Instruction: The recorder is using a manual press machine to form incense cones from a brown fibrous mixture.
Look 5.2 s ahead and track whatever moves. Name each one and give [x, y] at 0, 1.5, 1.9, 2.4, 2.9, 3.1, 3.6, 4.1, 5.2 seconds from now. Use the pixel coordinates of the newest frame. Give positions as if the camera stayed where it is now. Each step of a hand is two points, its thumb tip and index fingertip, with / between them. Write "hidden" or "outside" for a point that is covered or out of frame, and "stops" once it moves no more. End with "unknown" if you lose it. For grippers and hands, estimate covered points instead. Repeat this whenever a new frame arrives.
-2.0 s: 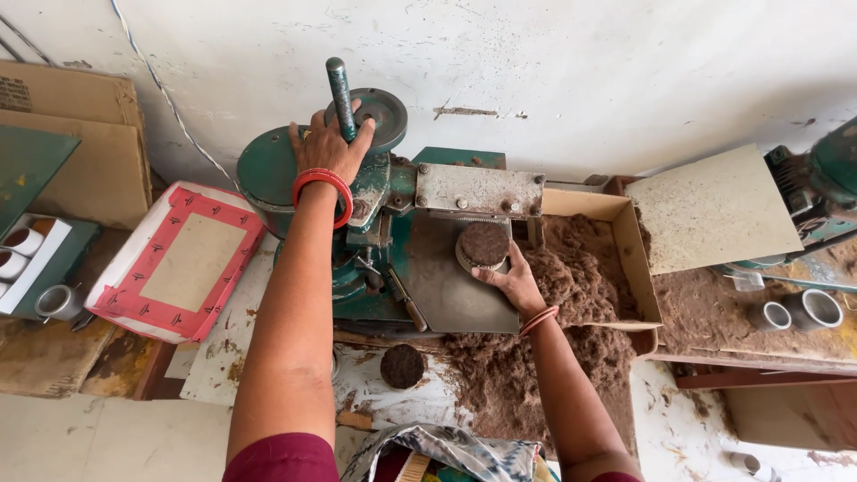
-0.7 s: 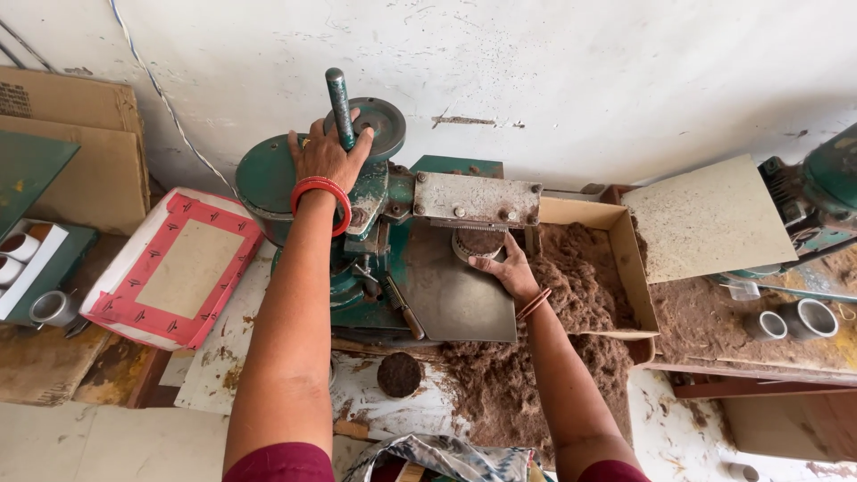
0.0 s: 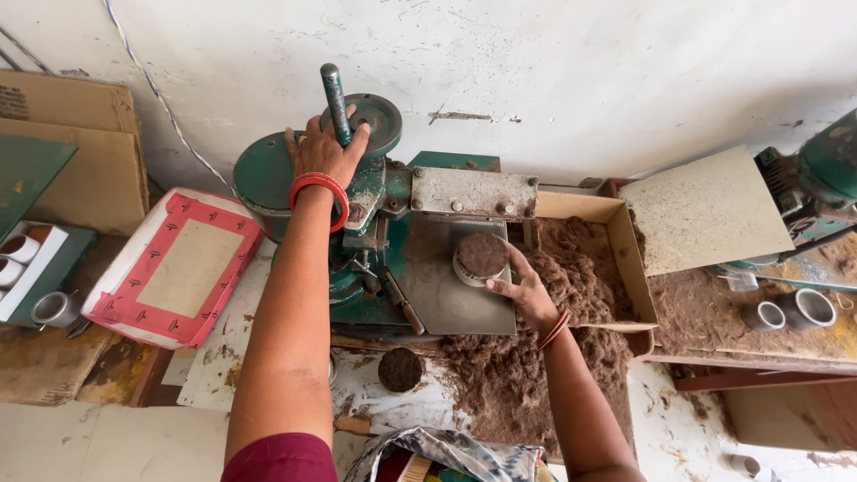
round brown-bristled brush with pale base: [481, 258] [476, 234] [478, 242] [478, 245] [478, 233] [482, 261] [476, 234] [536, 302] [348, 384]
left hand: [366, 128]/[350, 107] [364, 129]/[350, 107] [365, 127]/[350, 106] [365, 126]/[350, 107] [365, 128]/[350, 106] [366, 127]/[352, 106] [365, 128]/[349, 106] [373, 124]/[357, 104] [380, 124]/[367, 113]
right hand: [485, 291]/[493, 246] [471, 244]/[494, 216] [470, 262]/[485, 226] [472, 266]/[490, 229] [476, 243]/[494, 217] [479, 289]/[491, 240] [475, 242]/[503, 218] [521, 321]/[543, 282] [393, 385]/[389, 342]

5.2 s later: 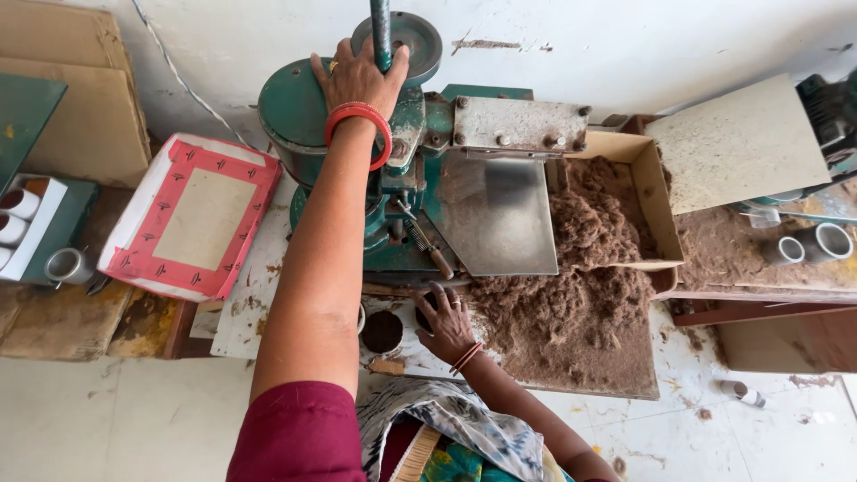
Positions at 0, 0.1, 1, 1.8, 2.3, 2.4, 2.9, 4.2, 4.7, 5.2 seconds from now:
round brown-bristled brush with pale base: [431, 311] [427, 318] [512, 237] [517, 230] [524, 222] [522, 218] [510, 189] [502, 188] [500, 170] [507, 195]
left hand: [401, 50]/[383, 39] [398, 49]/[380, 46] [384, 53]/[365, 29] [382, 54]/[364, 32] [380, 53]/[362, 29] [381, 54]/[362, 29] [377, 56]/[360, 33] stops
right hand: [418, 333]/[413, 291] [417, 340]/[406, 299] [486, 263]/[493, 202] [484, 257]/[492, 196] [493, 256]/[542, 180] [498, 252]/[540, 189] [493, 216]/[507, 173] [492, 212]/[514, 176] [491, 175]/[498, 161] [495, 230]/[513, 179]

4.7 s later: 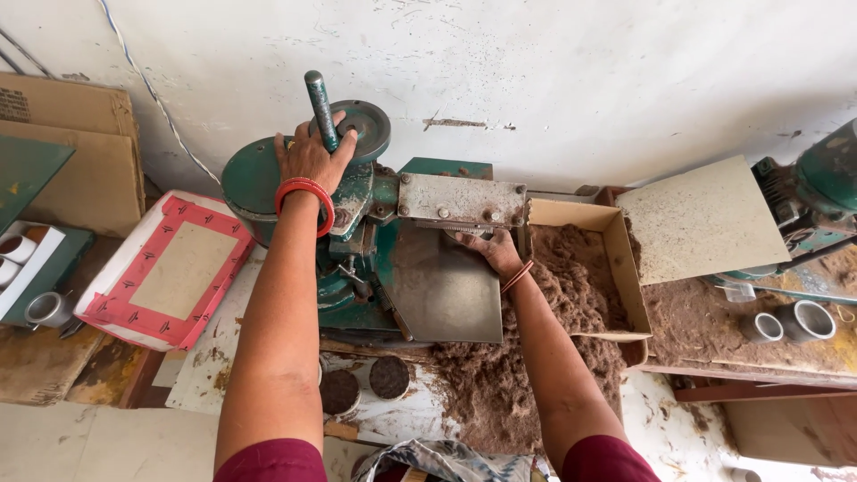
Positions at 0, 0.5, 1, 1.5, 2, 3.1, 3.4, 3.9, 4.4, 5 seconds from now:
round brown-bristled brush with pale base: [469, 234] [468, 259] [468, 237] [465, 264] [466, 241] [467, 239] [467, 241] [467, 257] [470, 235] [468, 257]
right hand: [463, 237]/[476, 223] [462, 291]/[485, 242] [463, 240]/[476, 221] [472, 298]/[487, 248] [463, 249]/[478, 224] [463, 247]/[486, 225] [466, 248]/[478, 225] [459, 282]/[480, 239] [469, 237]/[474, 219] [460, 279]/[481, 239]

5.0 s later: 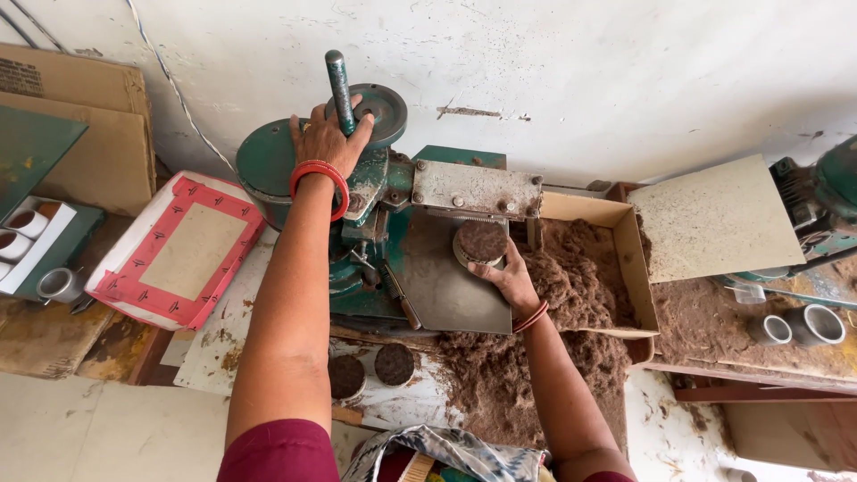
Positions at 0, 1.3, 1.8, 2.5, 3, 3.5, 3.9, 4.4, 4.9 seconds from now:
round brown-bristled brush with pale base: [481, 245] [480, 233] [492, 257] [351, 364] [337, 371] stops
round brown-bristled brush with pale base: [395, 364] [395, 364] [395, 364] [395, 364] [395, 357] [534, 317] [481, 281] [472, 281] [472, 278]
left hand: [369, 116]/[356, 95] [370, 117]/[357, 96] [376, 115]/[361, 93] [385, 112]/[373, 95] [385, 112]/[371, 96] [376, 115]/[365, 112] [375, 117]/[360, 95] stops
right hand: [470, 267]/[493, 228] [475, 250]/[496, 216] [479, 283]/[497, 239] [357, 390]/[376, 343] [391, 382]/[385, 342] [536, 319]/[559, 276] [455, 295]/[473, 249] [457, 301]/[460, 251] [458, 306]/[499, 229]

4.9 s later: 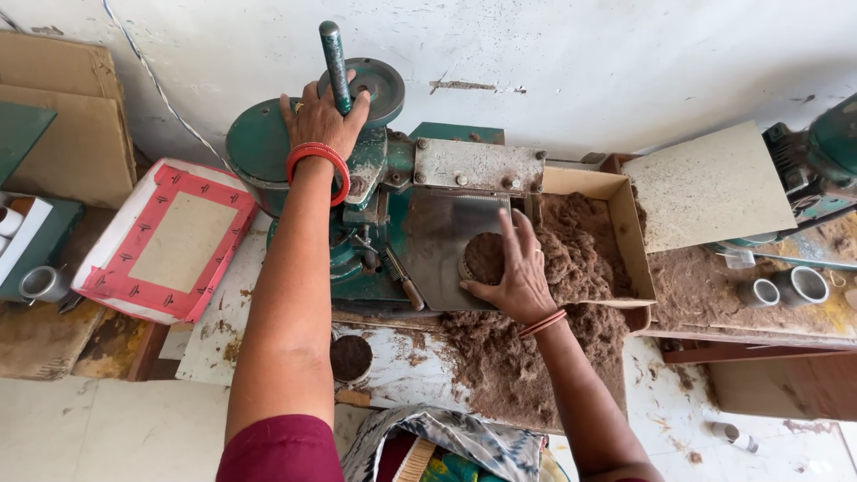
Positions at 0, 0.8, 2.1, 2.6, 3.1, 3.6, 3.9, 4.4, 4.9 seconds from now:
round brown-bristled brush with pale base: [485, 260] [480, 223] [478, 230] [476, 208] [478, 235] [476, 212] [478, 207] [478, 230] [480, 207]
right hand: [466, 288]/[508, 209] [467, 246]/[496, 205] [469, 255]/[489, 211] [471, 209]/[477, 189] [481, 264]/[488, 218] [473, 224]/[486, 195] [474, 209]/[475, 195] [471, 258]/[492, 212] [472, 211]/[476, 195]

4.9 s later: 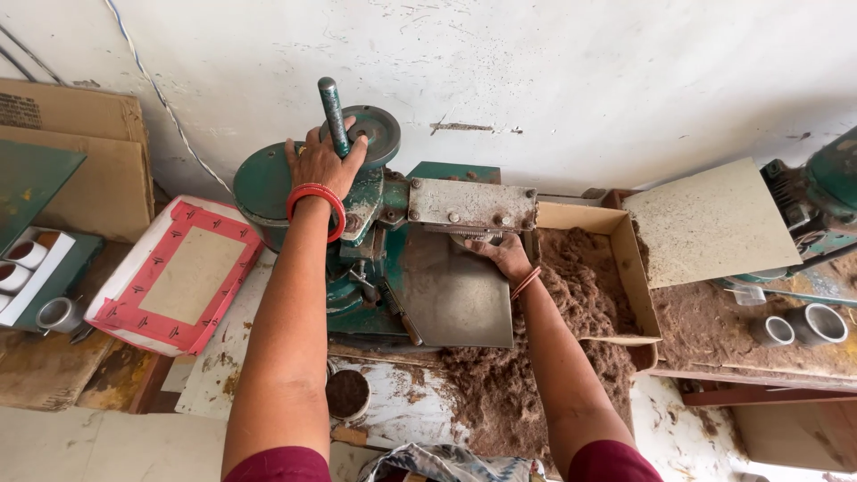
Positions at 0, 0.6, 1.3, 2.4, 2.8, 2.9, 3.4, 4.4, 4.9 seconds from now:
round brown-bristled brush with pale base: [477, 240] [475, 265] [477, 237] [477, 238] [478, 270] [478, 267] [475, 243] stops
right hand: [470, 244]/[475, 228] [483, 296]/[496, 247] [484, 236]/[481, 222] [480, 238]/[483, 216] [479, 298]/[485, 252] [484, 296]/[494, 248] [473, 249]/[484, 229] [471, 263]/[481, 229] [470, 264]/[487, 229]

